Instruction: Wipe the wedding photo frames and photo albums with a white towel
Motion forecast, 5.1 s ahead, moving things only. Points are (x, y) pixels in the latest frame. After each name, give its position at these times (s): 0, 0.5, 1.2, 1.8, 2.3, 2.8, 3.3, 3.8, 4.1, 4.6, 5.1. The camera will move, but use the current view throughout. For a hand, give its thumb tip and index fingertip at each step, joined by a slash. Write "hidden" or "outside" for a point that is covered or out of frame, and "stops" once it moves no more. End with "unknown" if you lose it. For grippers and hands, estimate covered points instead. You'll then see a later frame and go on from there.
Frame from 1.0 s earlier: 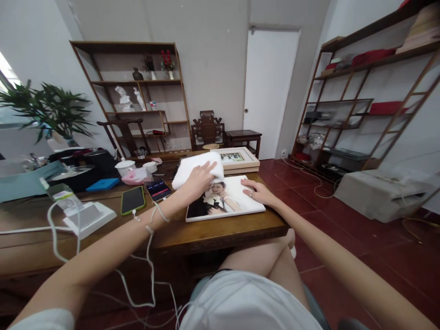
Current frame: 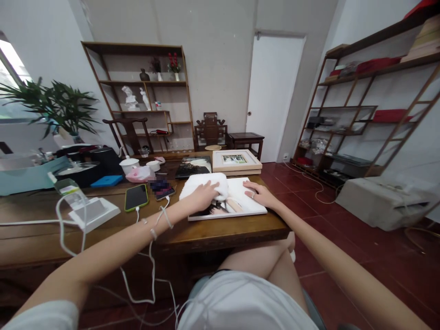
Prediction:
white towel: (203, 187) (206, 201) (205, 185) (209, 193) (214, 197) (219, 189) (223, 197) (222, 185) (224, 182) (229, 201) (234, 185)
left hand: (211, 197)/(219, 198) (219, 220)/(224, 217) (223, 196)/(223, 195) (228, 202)/(227, 202) (232, 214)/(232, 213) (241, 201)/(233, 201) (238, 211)/(240, 209) (243, 197)/(238, 195) (242, 194)/(240, 192) (250, 221)/(246, 217) (254, 197)/(250, 194)

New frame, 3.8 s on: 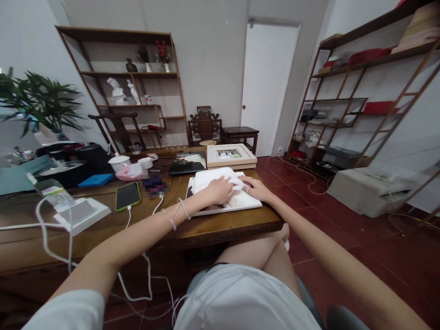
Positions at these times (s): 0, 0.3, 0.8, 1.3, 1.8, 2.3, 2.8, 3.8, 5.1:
white towel: (216, 181) (218, 178) (223, 197) (228, 180) (205, 194) (193, 182) (202, 200) (194, 200) (202, 199)
left hand: (237, 192)/(232, 190) (237, 189)/(235, 186) (244, 215)/(241, 212) (249, 191)/(245, 189) (221, 209)/(225, 206) (211, 191)/(212, 187) (215, 218)/(219, 216) (210, 216)/(211, 216) (218, 214)/(220, 213)
right hand: (241, 187)/(236, 180) (243, 185)/(236, 180) (246, 187)/(236, 180) (250, 172)/(245, 165) (241, 187)/(239, 179) (241, 187)/(239, 180) (241, 187)/(238, 181) stops

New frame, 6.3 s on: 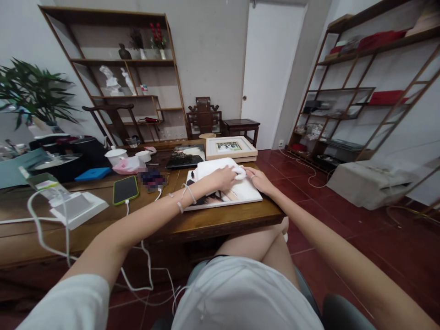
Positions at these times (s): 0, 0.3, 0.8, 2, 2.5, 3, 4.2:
white towel: (219, 171) (228, 177) (189, 180) (199, 188) (192, 178) (198, 188) (206, 172)
left hand: (238, 182)/(235, 180) (244, 191)/(245, 190) (206, 190)/(206, 191) (214, 203)/(217, 202) (209, 191)/(209, 190) (210, 203)/(215, 203) (217, 181)/(222, 182)
right hand: (245, 171)/(239, 169) (251, 164)/(243, 164) (242, 177)/(240, 170) (240, 181)/(238, 173) (241, 181)/(237, 175) (241, 181)/(236, 176) (238, 183)/(236, 175)

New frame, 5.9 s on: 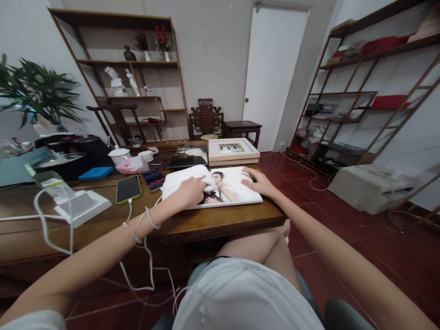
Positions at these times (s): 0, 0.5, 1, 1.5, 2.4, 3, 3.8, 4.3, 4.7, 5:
white towel: (187, 181) (194, 191) (195, 173) (193, 193) (202, 184) (210, 184) (219, 184) (217, 187) (220, 172) (230, 175)
left hand: (199, 190)/(204, 189) (202, 205)/(208, 203) (204, 185)/(210, 184) (202, 211)/(211, 210) (212, 200)/(220, 199) unknown
right hand: (243, 181)/(241, 170) (243, 182)/(242, 171) (242, 182)/(241, 170) (242, 182)/(241, 171) (243, 182)/(239, 176) (243, 182)/(239, 176) (246, 181)/(240, 175) (245, 180)/(240, 175) (250, 170)/(245, 166) (254, 166)/(246, 163)

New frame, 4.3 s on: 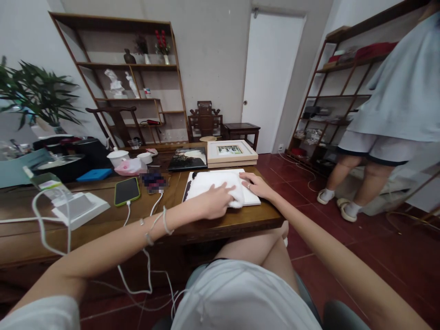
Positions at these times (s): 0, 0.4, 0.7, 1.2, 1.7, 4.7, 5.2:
white towel: (214, 190) (218, 174) (227, 177) (201, 177) (197, 174) (209, 179) (218, 193)
left hand: (223, 204)/(232, 206) (229, 186)/(231, 189) (239, 190)/(242, 193) (206, 189)/(214, 188) (200, 184)/(209, 187) (228, 192)/(231, 193) (237, 206)/(238, 207)
right hand: (243, 183)/(237, 178) (247, 172)/(242, 168) (251, 168)/(244, 166) (242, 183)/(239, 175) stops

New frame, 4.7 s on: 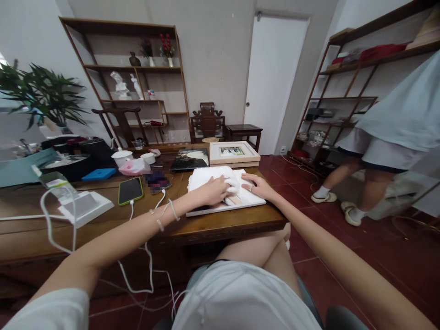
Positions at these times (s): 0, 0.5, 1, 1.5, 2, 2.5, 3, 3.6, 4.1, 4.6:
white towel: (212, 180) (221, 194) (218, 175) (224, 178) (237, 201) (216, 191) (198, 183) (198, 179) (198, 187) (201, 187)
left hand: (230, 194)/(233, 194) (239, 207)/(240, 208) (237, 187)/(235, 188) (246, 187)/(241, 189) (245, 220)/(252, 223) unknown
right hand: (243, 186)/(240, 178) (244, 185)/(240, 179) (244, 183)/(240, 178) (250, 173)/(244, 173) (262, 165)/(248, 168) (244, 184)/(243, 174) (243, 185)/(241, 176) (242, 186)/(239, 178) stops

